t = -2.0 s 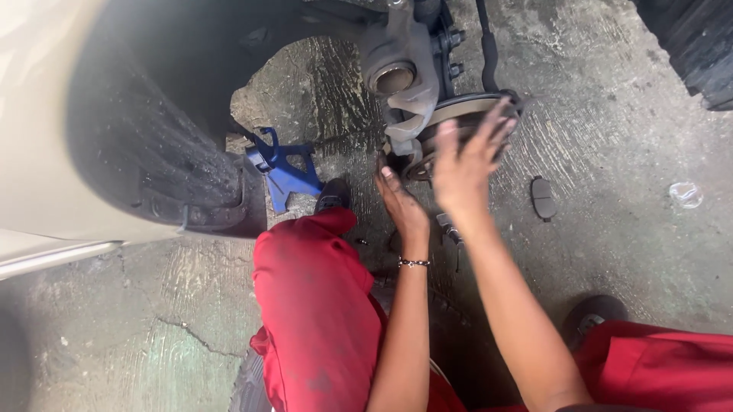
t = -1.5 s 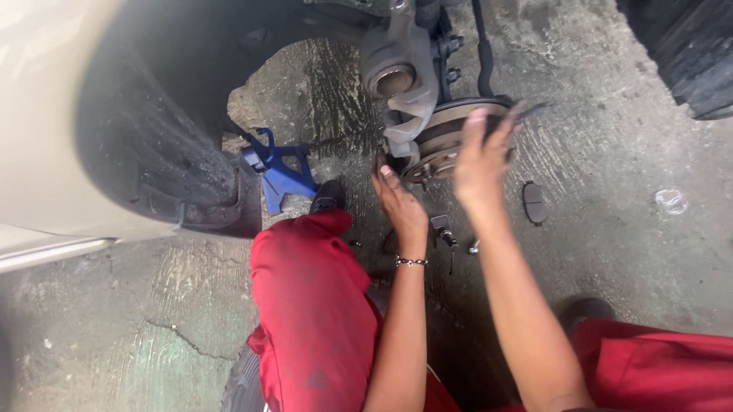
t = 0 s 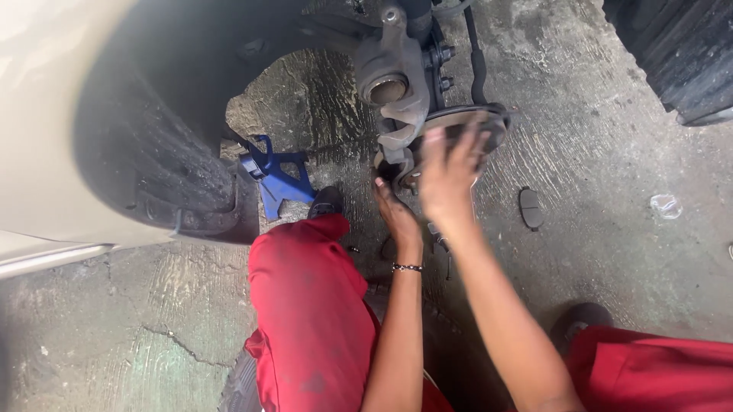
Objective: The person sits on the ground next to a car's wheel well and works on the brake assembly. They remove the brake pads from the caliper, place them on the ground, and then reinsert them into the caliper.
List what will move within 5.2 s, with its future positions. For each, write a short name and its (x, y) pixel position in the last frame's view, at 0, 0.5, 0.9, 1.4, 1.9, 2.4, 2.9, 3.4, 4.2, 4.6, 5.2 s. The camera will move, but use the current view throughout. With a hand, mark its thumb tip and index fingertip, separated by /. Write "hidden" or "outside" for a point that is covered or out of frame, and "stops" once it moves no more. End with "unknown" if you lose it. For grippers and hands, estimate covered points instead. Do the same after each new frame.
brake rotor with hub: (441, 147) (457, 140) (445, 141) (447, 140) (436, 138) (437, 139) (443, 141) (439, 140) (443, 138) (434, 146) (431, 143)
left hand: (380, 184)/(378, 180) (387, 179)/(386, 154) (376, 174)/(378, 158) (379, 174)/(379, 158) (374, 174)/(376, 163) (368, 182)/(371, 175) (378, 176)/(384, 164) (360, 173)/(376, 156) (380, 168)/(379, 151) (380, 176)/(377, 168) (380, 173)/(381, 168)
right hand: (433, 130)/(484, 111) (416, 136)/(472, 111) (426, 140)/(477, 115) (432, 139)/(476, 109) (455, 117)/(498, 98) (463, 112)/(509, 98) (414, 136)/(465, 112) (410, 139)/(459, 109) (417, 145)/(461, 112) (417, 142)/(461, 114) (461, 121)/(498, 99)

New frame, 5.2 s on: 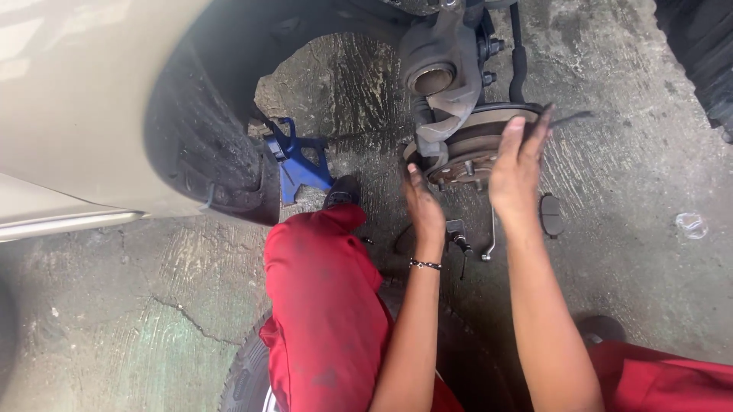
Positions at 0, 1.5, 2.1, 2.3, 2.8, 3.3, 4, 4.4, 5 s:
brake rotor with hub: (472, 143) (484, 150) stops
reddish sandpaper strip: (567, 119) (583, 132) (587, 132) (588, 131) (588, 133) (587, 132) (591, 131) (591, 131) (584, 137)
left hand: (411, 168)/(407, 163) (365, 193)/(352, 186) (351, 184)/(331, 166) (354, 182)/(332, 165) (358, 184)/(335, 170) (360, 182)/(337, 166) (390, 241)/(342, 207) (381, 237)/(349, 198) (392, 229)/(360, 179)
right hand: (511, 125)/(545, 107) (540, 126)/(565, 114) (532, 127)/(566, 117) (532, 127)/(567, 115) (531, 130)/(564, 117) (533, 129)/(567, 116) (535, 128)/(570, 116) (535, 129)/(573, 115) (529, 133)/(571, 118)

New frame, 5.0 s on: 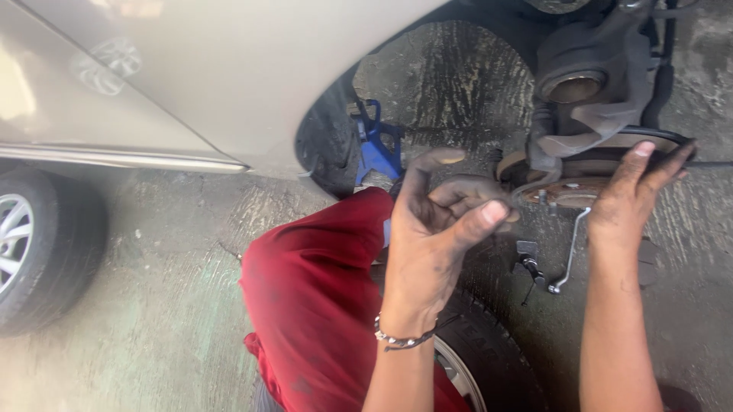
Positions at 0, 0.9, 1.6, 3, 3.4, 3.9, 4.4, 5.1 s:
reddish sandpaper strip: (708, 165) hidden (690, 166) (692, 174) (697, 178) (700, 169) (677, 155) (637, 182)
left hand: (495, 209)/(462, 156) (440, 171)/(429, 153) (487, 179)/(481, 161) (504, 171)/(490, 152) (480, 172)/(468, 158) (482, 180)/(470, 174) (480, 180)/(463, 175) (449, 223)/(452, 221)
right hand: (642, 149)/(695, 143) (628, 146)/(687, 140) (606, 151)/(672, 144) (631, 152)/(679, 153) (634, 155)/(685, 157) (626, 150)/(681, 149) (594, 143)/(661, 135) (697, 172)/(673, 169)

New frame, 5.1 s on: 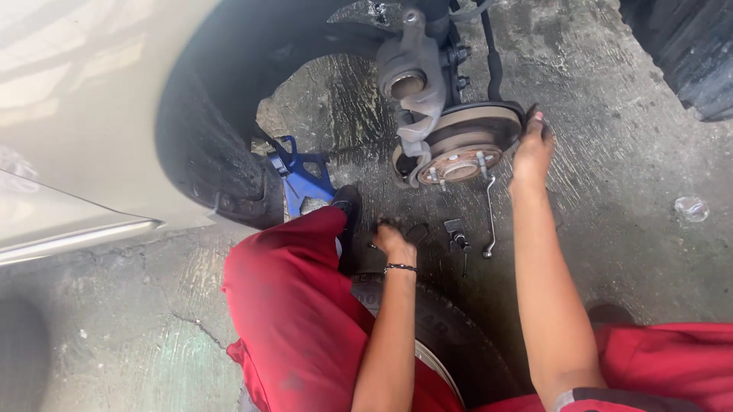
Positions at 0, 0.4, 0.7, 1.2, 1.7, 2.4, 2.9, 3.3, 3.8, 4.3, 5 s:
reddish sandpaper strip: (504, 135) (510, 144) (486, 213) hidden hidden (502, 232) stops
left hand: (381, 217)/(382, 215) (373, 219)/(375, 219) (371, 214)/(364, 210) (469, 269)/(459, 272) (475, 278)/(464, 278) (500, 281)/(492, 279) (403, 183)/(415, 187) (393, 87)/(361, 39) (394, 96)/(389, 41) (389, 88)/(386, 53) (401, 109)/(370, 48)
right hand: (537, 115)/(527, 117) (518, 154)/(517, 152) (478, 227)/(501, 217) (519, 152)/(530, 149) (416, 58)/(432, 13) (391, 80)/(369, 35) (366, 57)/(359, 4) (564, 130)/(562, 127) (550, 167)/(548, 167) (541, 217)/(545, 212) (517, 250)/(525, 239)

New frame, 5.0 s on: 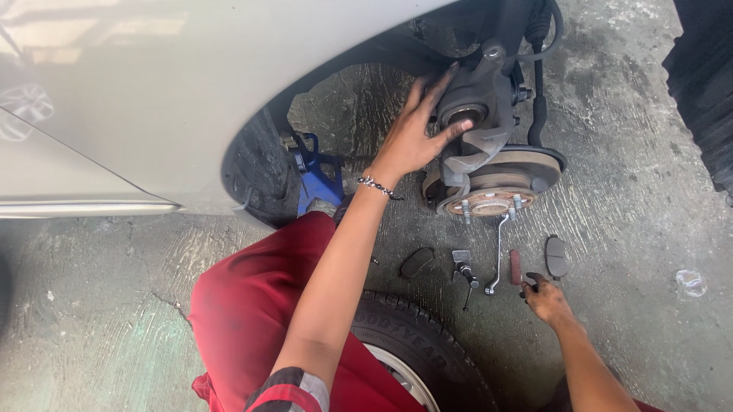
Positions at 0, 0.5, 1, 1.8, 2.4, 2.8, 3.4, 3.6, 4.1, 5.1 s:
left hand: (470, 128)/(451, 69) (469, 80)/(447, 70) (454, 53)/(451, 63) (374, 99)/(371, 89) (421, 286)/(419, 283) (431, 307)/(434, 303) (451, 303)/(448, 297) (454, 302)/(451, 296) (456, 301)/(452, 296) (447, 300)/(447, 298)
right hand: (524, 282)/(531, 273) (512, 295)/(520, 285) (502, 301)/(508, 294) (487, 291)/(493, 283) (501, 308)/(505, 300) (501, 314)/(504, 306) (491, 310)/(501, 305) (490, 309)/(497, 304) (484, 307)/(491, 302) (482, 309)/(488, 302)

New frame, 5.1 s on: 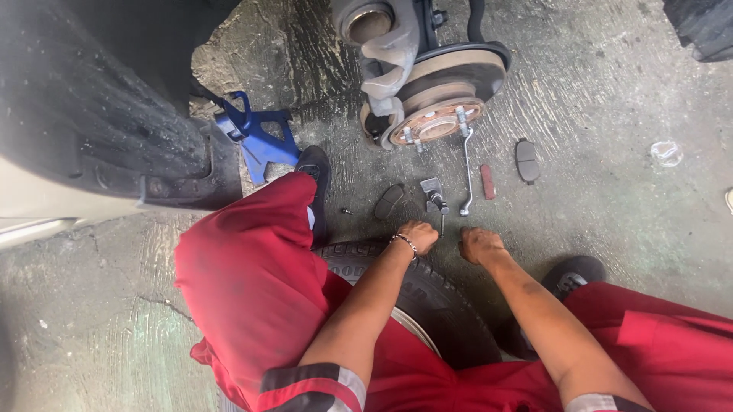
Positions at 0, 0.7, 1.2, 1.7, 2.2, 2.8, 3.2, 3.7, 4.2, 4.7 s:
dark brake pad: (388, 201) (388, 201) (388, 201) (388, 201) (388, 201) (395, 194) (396, 203) (405, 193) (449, 202) (478, 219)
left hand: (424, 244)/(425, 241) (426, 241)/(428, 238) (431, 241)/(433, 238) (433, 240)/(433, 237) (409, 207)/(399, 190) (398, 214)/(384, 196) (394, 197)/(399, 208) (388, 192)/(406, 200) (414, 175)/(436, 193) (430, 178)/(445, 193)
right hand: (461, 244)/(468, 236) (462, 242)/(469, 235) (468, 243)/(477, 232) (469, 243)/(477, 234) (467, 245)/(475, 235) (463, 254)/(465, 240) (462, 253)/(463, 239) (469, 245)/(472, 234) (495, 215)/(497, 211) (496, 205)/(497, 202)

